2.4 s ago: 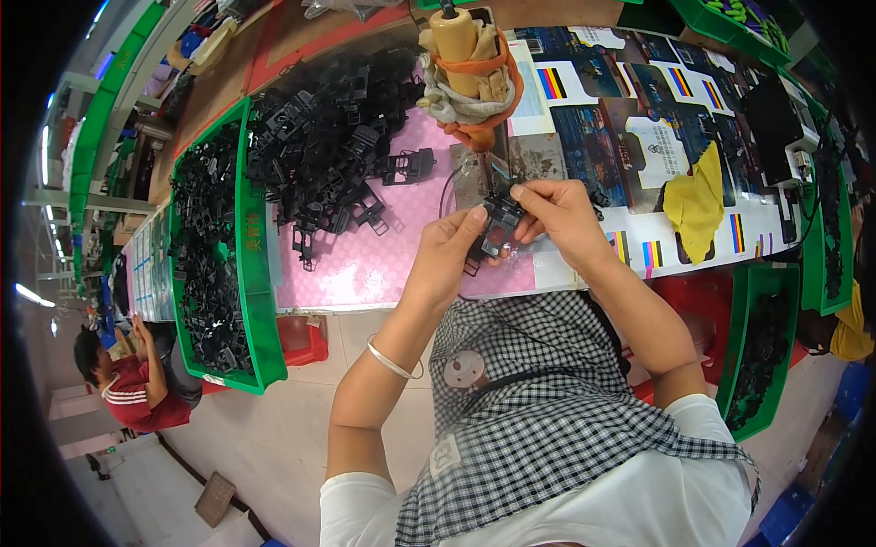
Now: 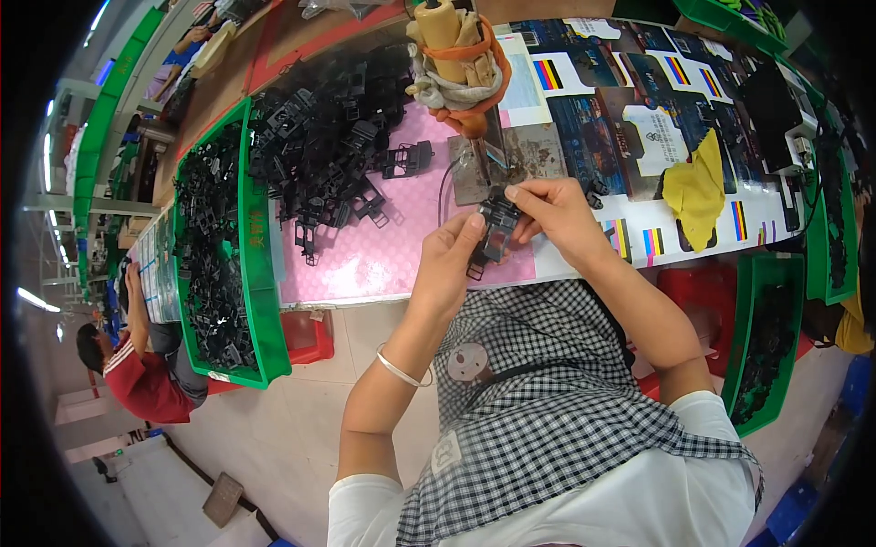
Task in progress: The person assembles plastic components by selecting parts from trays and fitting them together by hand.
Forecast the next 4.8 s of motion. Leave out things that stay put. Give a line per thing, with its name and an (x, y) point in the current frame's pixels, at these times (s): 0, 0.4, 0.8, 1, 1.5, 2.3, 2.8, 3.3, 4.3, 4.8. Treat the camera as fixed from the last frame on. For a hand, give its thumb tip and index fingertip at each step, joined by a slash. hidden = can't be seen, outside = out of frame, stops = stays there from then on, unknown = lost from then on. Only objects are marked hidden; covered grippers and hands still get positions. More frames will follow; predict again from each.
black plastic toy car body: (493, 228) (510, 255) (510, 235) (510, 218) (510, 209) stops
left hand: (476, 213)/(495, 215) (497, 266)/(493, 237) (496, 238)/(502, 220) (492, 220)/(503, 209) (492, 207)/(501, 199) (490, 201)/(504, 194) (492, 197)/(501, 195) stops
right hand: (510, 191)/(502, 202) (526, 230)/(513, 232) (527, 208)/(514, 209) (521, 186)/(511, 190) (519, 175)/(510, 182) unknown

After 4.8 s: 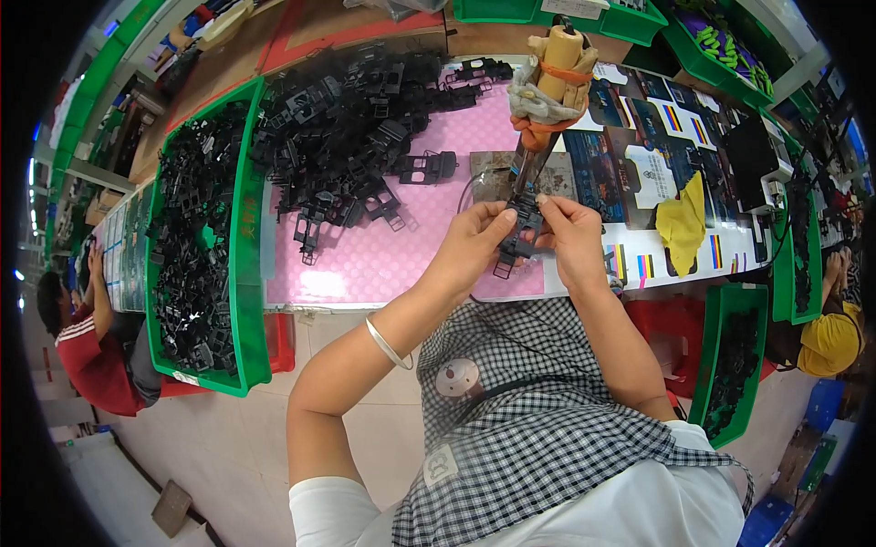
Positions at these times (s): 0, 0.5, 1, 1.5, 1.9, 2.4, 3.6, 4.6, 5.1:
black plastic toy car body: (521, 227) (521, 226) (521, 225) (520, 229) (523, 234) (511, 258) (513, 269) (518, 271) (511, 268)
left hand: (512, 208)/(517, 214) (514, 207)/(517, 212) (516, 206)/(520, 212) (516, 210)/(518, 212) (517, 222)/(520, 219) (505, 269)/(502, 249) (507, 280)/(499, 258) (507, 297)/(505, 267) (505, 289)/(493, 261)

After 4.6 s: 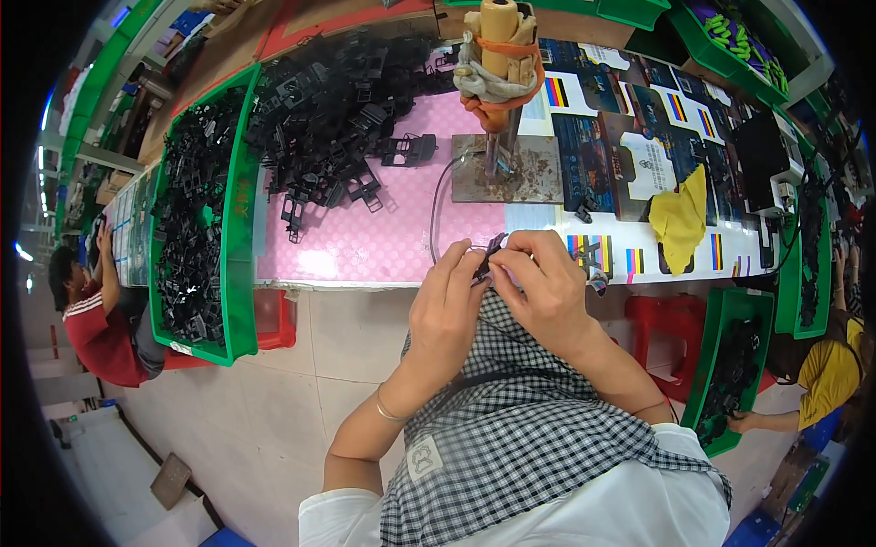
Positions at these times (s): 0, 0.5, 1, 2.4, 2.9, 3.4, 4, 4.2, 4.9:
black plastic toy car body: (490, 257) (487, 253) (481, 236) (488, 208) stops
left hand: (481, 283)/(476, 252) (479, 275)/(469, 246) (470, 249)/(471, 230) (477, 215)/(478, 204) (475, 218)/(477, 208) unknown
right hand: (502, 268)/(507, 259) (533, 286)/(537, 278) (510, 265)/(511, 245) (512, 226)/(506, 217) unknown

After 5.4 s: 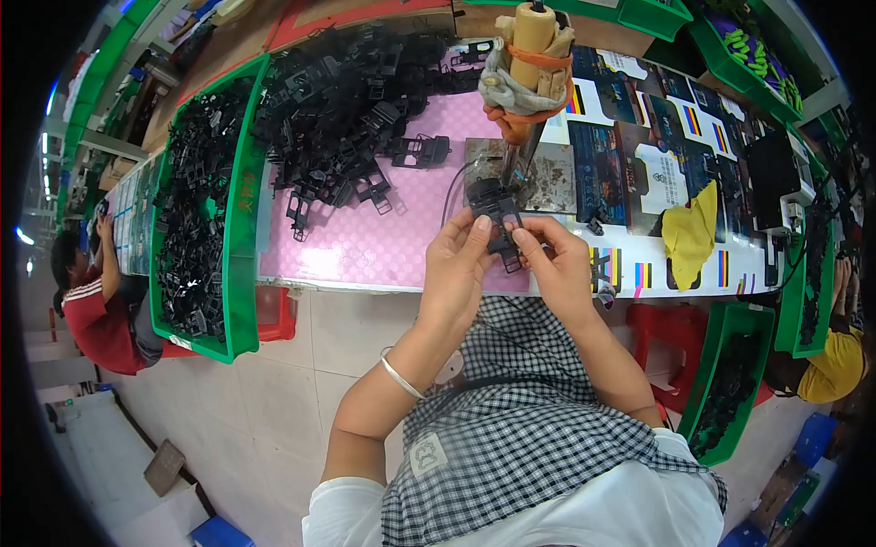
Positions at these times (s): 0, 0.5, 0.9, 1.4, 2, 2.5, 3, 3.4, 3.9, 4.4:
black plastic toy car body: (495, 213) (497, 213) (492, 223) (486, 254) (511, 248) (510, 233) (506, 224) stops
left hand: (484, 220)/(484, 209) (485, 218)/(486, 207) (481, 230)/(482, 217) (473, 264)/(473, 238) (500, 255)/(502, 231) (500, 226)/(497, 207) (497, 213)/(493, 196) stops
right hand: (518, 234)/(514, 223) (519, 233)/(514, 222) (516, 245)/(512, 233) (527, 265)/(524, 251) (554, 241)/(544, 230) (543, 218)/(536, 217) (540, 210)/(535, 208) stops

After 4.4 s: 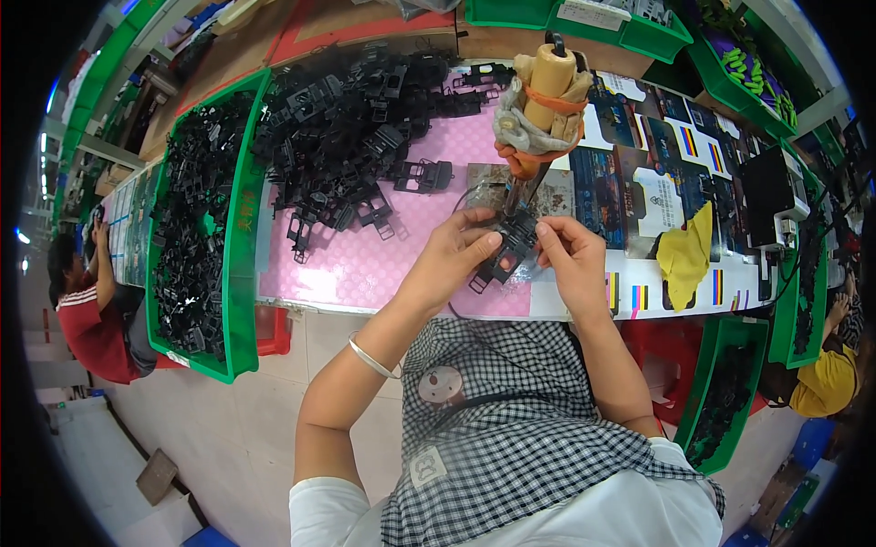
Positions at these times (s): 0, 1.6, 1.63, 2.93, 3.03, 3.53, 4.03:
black plastic toy car body: (509, 246) (508, 276) (508, 272) (508, 243) (508, 243) (507, 279) (523, 305)
left hand: (499, 234)/(495, 217) (494, 282)/(495, 256) (494, 276)/(496, 254) (495, 233)/(502, 222) (495, 235)/(502, 223) (494, 286)/(498, 260) (504, 295)/(516, 284)
right hand: (540, 229)/(535, 227) (536, 269)/(532, 263) (536, 265)/(532, 259) (536, 233)/(533, 228) (536, 234)/(533, 229) (534, 275)/(533, 267) (549, 303)/(551, 290)

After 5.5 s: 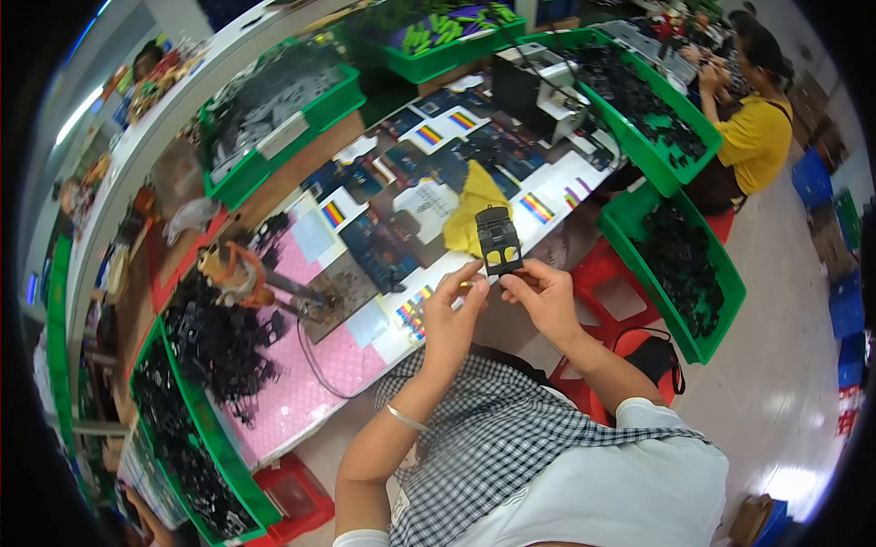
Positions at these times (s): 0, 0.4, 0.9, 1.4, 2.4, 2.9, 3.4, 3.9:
black plastic toy car body: (498, 241) (563, 213) (679, 113) (675, 118) (669, 124) (670, 122) (671, 119) (654, 96)
left hand: (483, 287)/(481, 272) (501, 343)/(501, 333) (482, 327)/(476, 321) (461, 320)/(453, 318) (456, 322)/(447, 321) (446, 310)/(441, 310) unknown
right hand: (506, 279)/(504, 271) (565, 247)/(566, 244) (675, 108)/(672, 112) (668, 125)/(665, 127) (672, 128)/(666, 129) (671, 126)/(665, 127) (670, 123)/(664, 125) (652, 123)/(645, 128)

